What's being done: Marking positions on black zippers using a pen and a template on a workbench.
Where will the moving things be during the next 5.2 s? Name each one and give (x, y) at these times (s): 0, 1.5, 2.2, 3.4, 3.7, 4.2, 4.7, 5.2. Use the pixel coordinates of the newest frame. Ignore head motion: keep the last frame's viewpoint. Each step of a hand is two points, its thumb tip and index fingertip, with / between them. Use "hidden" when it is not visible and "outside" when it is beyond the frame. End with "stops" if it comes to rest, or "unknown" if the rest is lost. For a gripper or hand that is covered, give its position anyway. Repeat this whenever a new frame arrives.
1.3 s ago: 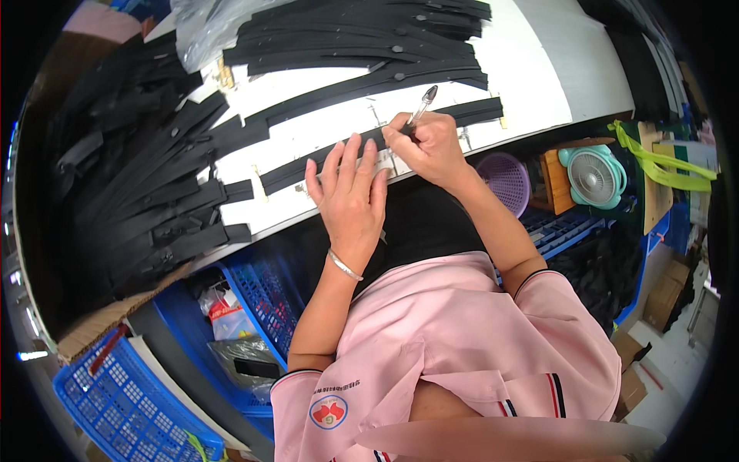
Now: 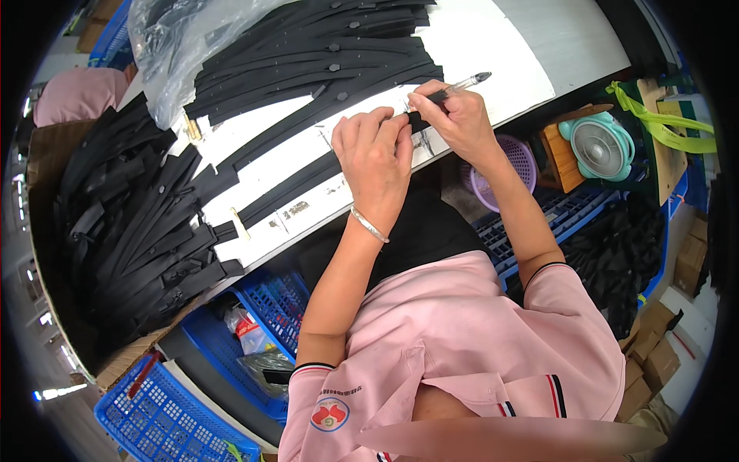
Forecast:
clear pen with black grip: (453, 89) (474, 113) (470, 119) (470, 160) (341, 154) (310, 159) (305, 163) (347, 140)
black zipper: (338, 162) (324, 121) stops
black zipper: hidden hidden (274, 183) (332, 164) stops
left hand: (404, 129)/(403, 122) (214, 190)/(209, 170) (329, 156)/(336, 144) (319, 219)/(279, 197) stops
right hand: (413, 99)/(422, 107) (423, 89)/(414, 79) (419, 91)/(413, 81) (443, 118)/(434, 99) (288, 174)/(282, 171) (281, 183)/(284, 180) (282, 190)/(285, 188) (313, 162)/(309, 172)

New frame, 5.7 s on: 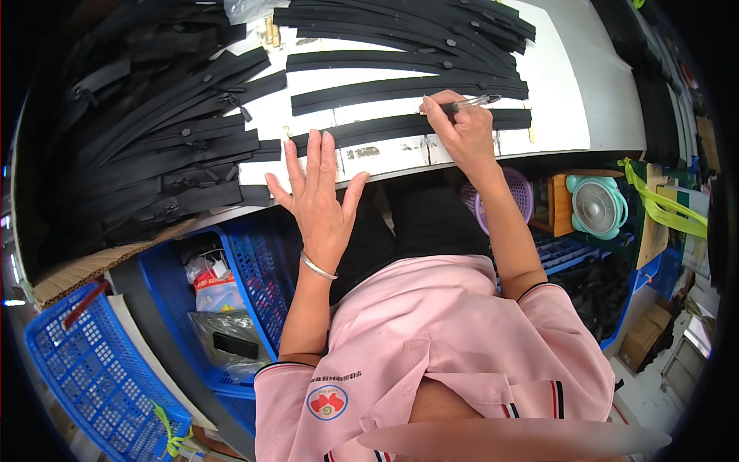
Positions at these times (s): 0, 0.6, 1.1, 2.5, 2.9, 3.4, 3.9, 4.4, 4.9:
clear pen with black grip: (464, 105) (467, 108) (454, 100) (526, 107) (539, 116) (547, 118) (526, 125) (521, 134) (524, 175)
black zipper: (410, 125) (411, 123) (410, 121) (408, 125) (412, 127) (405, 79) stops
black zipper: hidden hidden hidden hidden hidden hidden (172, 161) (332, 146) (408, 125)
left hand: (365, 177)/(328, 137) (410, 135)/(409, 130) (408, 133)/(406, 129) (476, 124)/(479, 118) (464, 133)/(478, 118) (434, 100)/(456, 83) (228, 149)/(229, 138) (418, 119)/(424, 109) (405, 139)/(413, 121)
right hand: (426, 104)/(428, 111) (429, 108)/(428, 117) (422, 117)/(423, 124) (495, 110)/(492, 119) (506, 114)/(499, 123) (521, 104)/(509, 110) (499, 94)/(494, 75) (501, 100)/(500, 83) (514, 137)/(521, 118)

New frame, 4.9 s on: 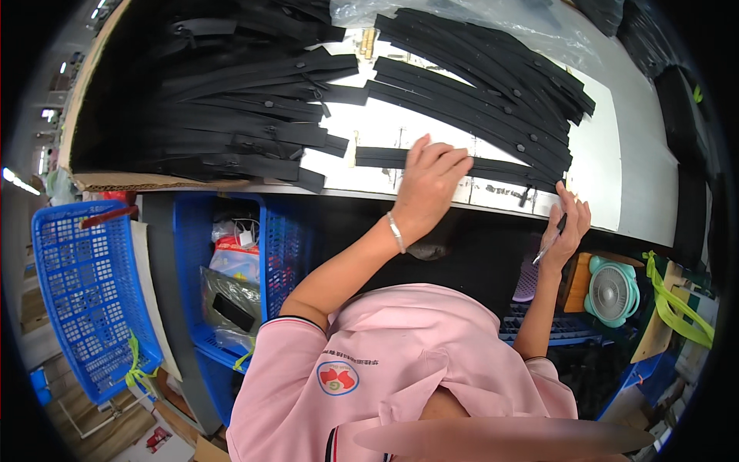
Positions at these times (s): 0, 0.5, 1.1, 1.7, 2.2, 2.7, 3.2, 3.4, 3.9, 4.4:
clear pen with black grip: (551, 240) (554, 241) (458, 146) (448, 149) (449, 152) (525, 159) (518, 160) (516, 160) (528, 182) (547, 227)
left hand: (456, 176)/(467, 162) (406, 193)/(396, 157) (412, 191)/(398, 153) (412, 192)/(394, 152) (408, 191)/(393, 152) (405, 192)/(388, 150) (458, 210)/(459, 167) (456, 209)/(457, 168) (452, 206)/(454, 166) (447, 203)/(451, 165)
right hand: (552, 203)/(562, 187) (560, 204)/(565, 191) (421, 145)/(421, 147) (412, 154)/(412, 156) (415, 162)/(415, 165) (493, 151)/(487, 155) (486, 152)/(481, 155) (484, 160)/(478, 165) (495, 162)/(492, 159) (549, 192)/(557, 179)

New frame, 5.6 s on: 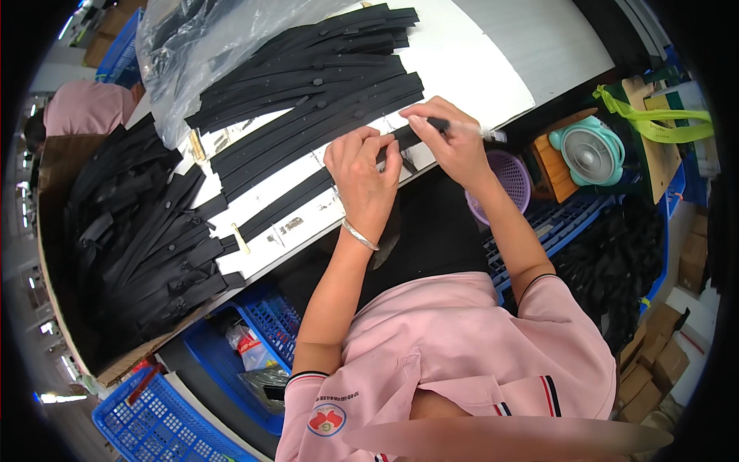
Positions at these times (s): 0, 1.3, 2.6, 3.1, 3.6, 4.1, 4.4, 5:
clear pen with black grip: (460, 128) (435, 116) (464, 109) (460, 102) (449, 156) (464, 174) (462, 180) (438, 153)
black zipper: hidden hidden hidden hidden (271, 219) (332, 167) (331, 170) (317, 184)
left hand: (392, 146)/(389, 142) (399, 147)/(391, 139) (208, 197)/(205, 190) (207, 201)/(206, 192) (330, 170)/(328, 160) (333, 190)/(323, 168) (300, 226)/(262, 208) (304, 233)/(265, 218)
right hand: (413, 124)/(407, 114) (405, 134)/(407, 136) (427, 115)/(425, 121) (425, 108)/(424, 114) (410, 134)/(402, 113) (445, 138)/(435, 119) (447, 140)/(437, 120) (396, 140)/(384, 119)

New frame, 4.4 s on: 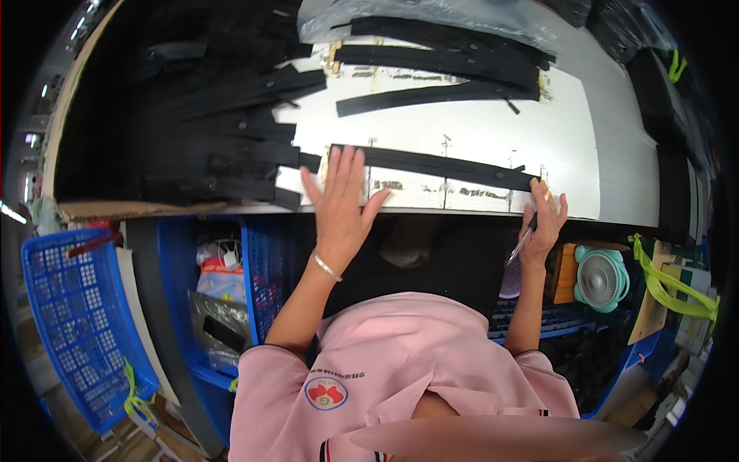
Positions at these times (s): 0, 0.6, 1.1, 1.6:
clear pen with black grip: (523, 239) (535, 209) (423, 153) (419, 154)
right hand: (528, 203)/(535, 185) (511, 180)/(511, 159) (385, 158)/(387, 161) (383, 162)/(386, 168)

